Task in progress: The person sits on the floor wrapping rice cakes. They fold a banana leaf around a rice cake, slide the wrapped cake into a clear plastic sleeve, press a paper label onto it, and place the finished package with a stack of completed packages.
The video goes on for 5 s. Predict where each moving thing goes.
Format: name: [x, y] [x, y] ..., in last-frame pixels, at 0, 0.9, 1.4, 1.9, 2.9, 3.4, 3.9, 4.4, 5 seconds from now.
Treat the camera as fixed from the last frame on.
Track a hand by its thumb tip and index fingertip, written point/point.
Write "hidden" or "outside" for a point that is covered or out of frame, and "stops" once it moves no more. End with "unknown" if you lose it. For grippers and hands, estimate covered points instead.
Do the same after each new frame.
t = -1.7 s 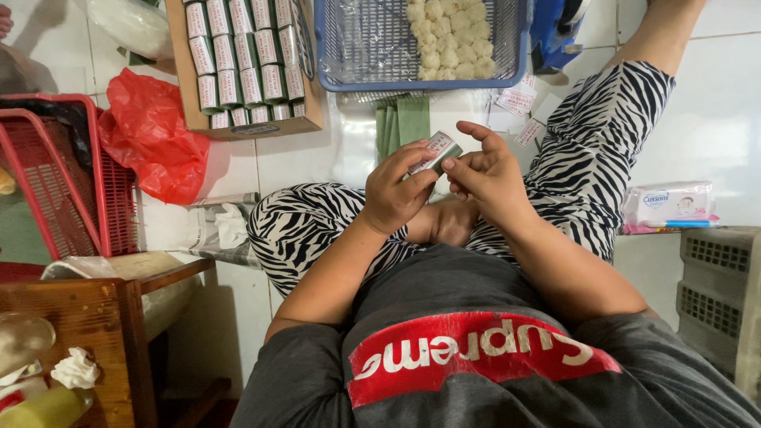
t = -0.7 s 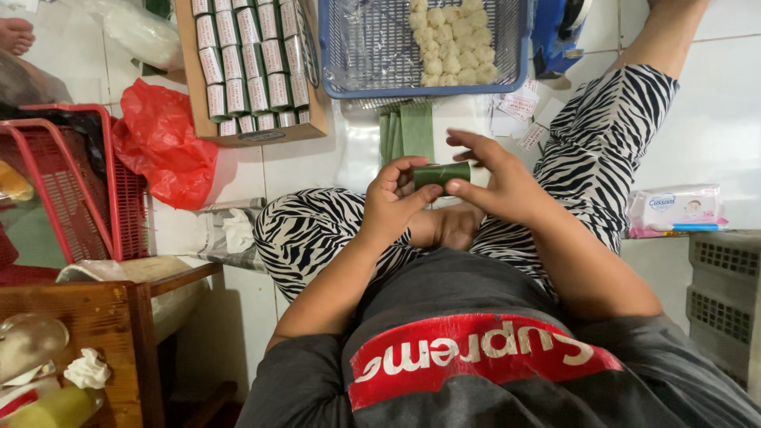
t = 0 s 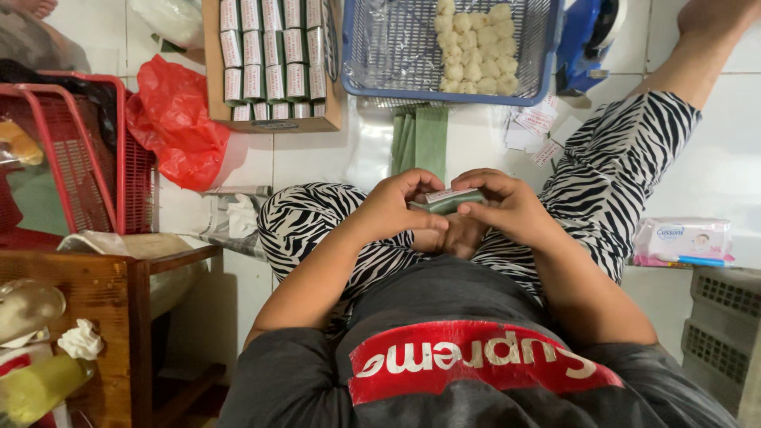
labelled leaf-wrapped rice cake package: [449, 201] [306, 118] [310, 114] [314, 107] stops
translucent wrapping sheet: [476, 143] [476, 143] [476, 143] [476, 143] [476, 143] [481, 148] [471, 142] [461, 157] [448, 137]
left hand: [442, 228]/[443, 188] [315, 126]/[312, 103] [323, 117]/[316, 107] [324, 113]/[313, 89] [320, 115]/[300, 91] [321, 104]/[305, 96] [456, 171]/[457, 180] [443, 152]/[438, 167] [450, 148]/[452, 151]
right hand: [463, 211]/[457, 188] [455, 192]/[467, 141] [471, 173]/[486, 127] [473, 173]/[486, 132] [467, 173]/[482, 146] [475, 151]/[497, 150] [476, 150]/[469, 153] [490, 153]/[496, 155] [473, 151]/[466, 151]

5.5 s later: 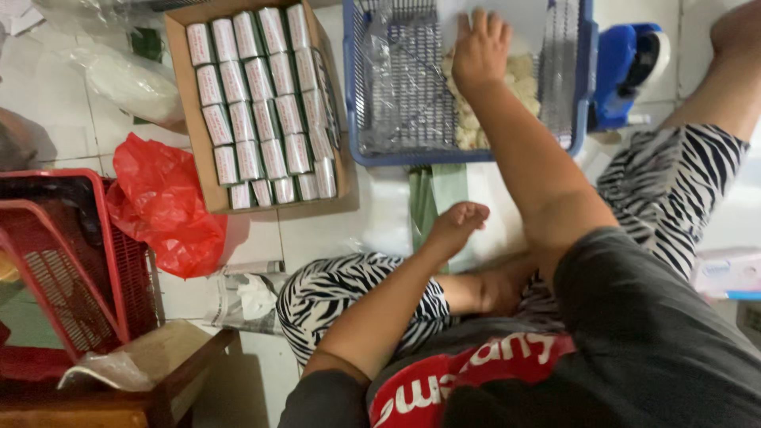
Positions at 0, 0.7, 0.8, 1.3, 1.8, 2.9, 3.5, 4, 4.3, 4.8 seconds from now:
translucent wrapping sheet: [490, 24] [487, 41] [491, 46] [471, 44] [442, 48] [439, 39] [434, 46] [428, 83] [470, 185] [502, 256]
white rice cake: hidden hidden hidden hidden hidden hidden hidden [428, 94] [474, 189] [496, 241]
left hand: [490, 208]/[494, 207] [491, 218]/[492, 217] [490, 218]/[491, 217] [489, 219]/[487, 218] [493, 223]/[494, 220] [502, 229]/[500, 227] [508, 229]/[506, 226] [481, 200]/[470, 189] [419, 180]/[446, 171] [474, 223]/[501, 194]
right hand: [458, 24]/[463, 9] [455, 25]/[464, 35] [464, 25]/[473, 40] [449, 50]/[460, 39] [464, 70]/[438, 50] [448, 65]/[432, 40] [421, 77]/[421, 65] [425, 103]/[422, 76] [489, 187]/[460, 161] [502, 253]/[496, 206]

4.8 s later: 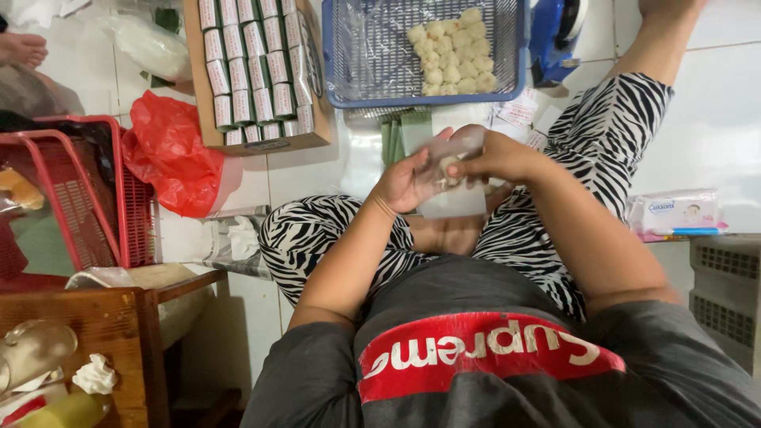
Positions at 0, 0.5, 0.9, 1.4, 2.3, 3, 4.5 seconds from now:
translucent wrapping sheet: [449, 172] [453, 193] [454, 178] [469, 186] [469, 191] [468, 192] [476, 168]
white rice cake: [451, 170] [452, 185] [451, 170] [469, 194] [467, 197] [463, 199] [478, 172]
left hand: [426, 146]/[454, 129] [429, 153]/[453, 142] [427, 163]/[456, 139] [443, 202]/[471, 165] [466, 196]/[465, 180] [465, 193]/[467, 184] [416, 144]/[410, 138]
right hand: [452, 174]/[453, 143] [443, 193]/[460, 172] [491, 168]/[500, 136] [484, 168]/[486, 161] [491, 170]/[500, 118] [473, 178]/[474, 174] [481, 171]/[479, 167]

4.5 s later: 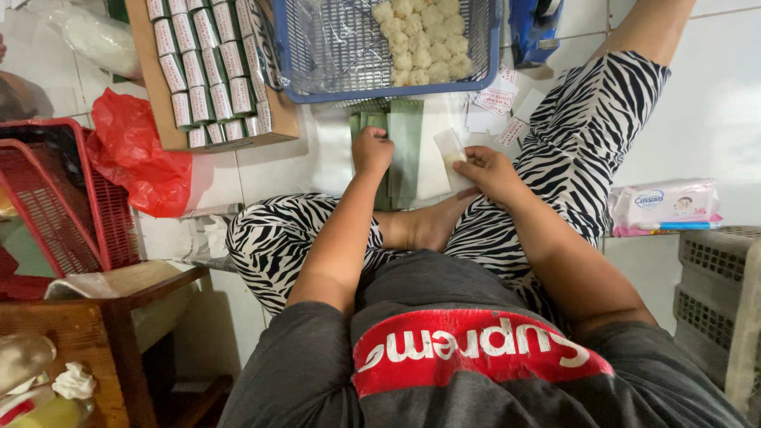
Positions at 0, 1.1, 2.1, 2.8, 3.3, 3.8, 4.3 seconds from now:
translucent wrapping sheet: [453, 159] [387, 147] [399, 197] hidden hidden hidden hidden
white rice cake: [455, 163] [392, 154] [399, 195] hidden hidden hidden hidden
green banana leaf piece: [404, 149] [380, 160] [384, 205] [400, 191] [408, 201] [404, 207] [389, 202]
left hand: [390, 134]/[385, 126] [385, 156]/[388, 144] [393, 174]/[404, 167] [402, 177]/[422, 167] [417, 195]/[420, 173] [417, 192]/[420, 182] [395, 181]/[404, 166]
right hand: [457, 163]/[457, 156] [397, 161]/[399, 144] [421, 204]/[378, 211] [415, 195]/[430, 185] [431, 190]/[443, 183] [421, 192]/[413, 172] [420, 213]/[397, 192]

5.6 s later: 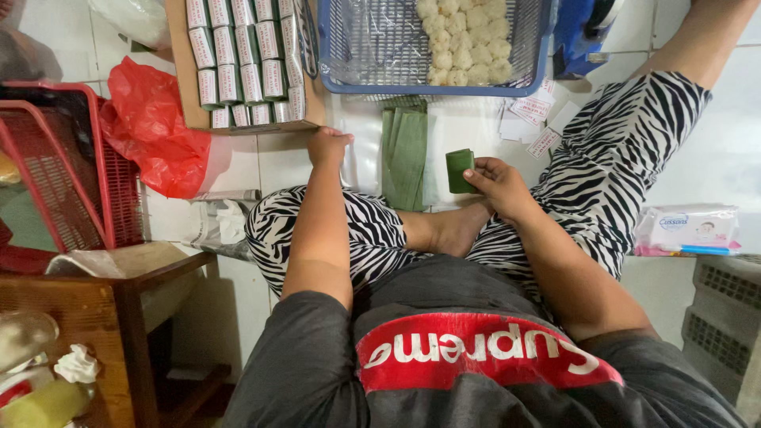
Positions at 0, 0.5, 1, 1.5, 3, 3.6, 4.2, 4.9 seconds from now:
green banana leaf piece: [460, 171] [440, 170] [442, 170] [441, 177] [418, 168] [426, 172] stops
clear plastic sleeve: [360, 155] [405, 153] [436, 179] [441, 182] [440, 167] [446, 170] [440, 178] [439, 181]
white paper label with red print: hidden hidden hidden hidden [520, 119] [453, 171] [433, 176] [435, 182]
left hand: [361, 130]/[343, 129] [396, 154]/[406, 126] [436, 179]/[428, 162] [437, 183]/[435, 166] [416, 172]/[410, 148] [424, 179]/[423, 154] [427, 179]/[424, 152] [433, 181]/[429, 151]
right hand: [466, 171]/[464, 164] [453, 168]/[444, 165] [454, 175]/[449, 167] [453, 179]/[445, 171] [512, 127]/[513, 124] [462, 171]/[463, 166] [443, 180]/[451, 171] [448, 177]/[446, 167]

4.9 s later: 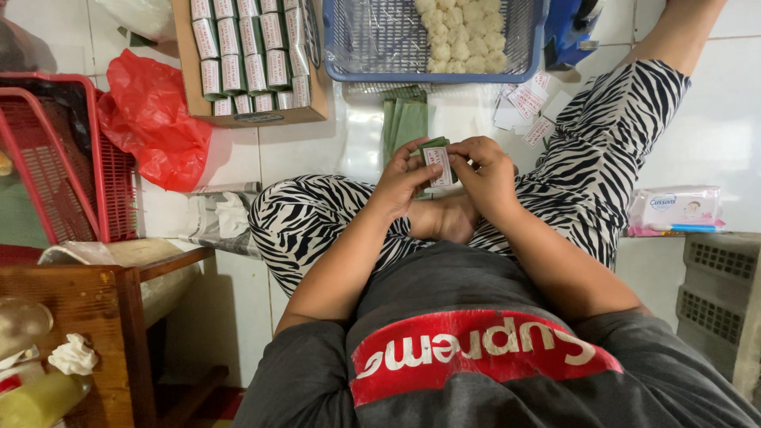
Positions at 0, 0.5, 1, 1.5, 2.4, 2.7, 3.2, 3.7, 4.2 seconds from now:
green banana leaf piece: [433, 160] [434, 160] [431, 167] [446, 175] [443, 180] [444, 172] [449, 177] [436, 178] [429, 178]
clear plastic sleeve: [442, 165] [443, 165] [436, 171] [449, 177] [446, 180] [447, 173] [449, 177] [436, 178] [432, 175]
white paper label with red print: [438, 166] [437, 166] [435, 173] [449, 180] [445, 182] [444, 177] hidden hidden hidden
left hand: [435, 166]/[429, 139] [434, 168]/[429, 141] [439, 174]/[438, 148] [443, 175]/[439, 161] [434, 171]/[433, 166] [435, 164]/[434, 161] [430, 175]/[441, 168] [439, 188]/[434, 169] [424, 177]/[423, 162]
right hand: [451, 158]/[449, 148] [451, 158]/[453, 153] [449, 166]/[441, 152] [498, 150]/[490, 118] [463, 195]/[465, 176] [459, 203]/[446, 180] [464, 191]/[459, 163] [456, 187]/[453, 168] [579, 38]/[575, 40]

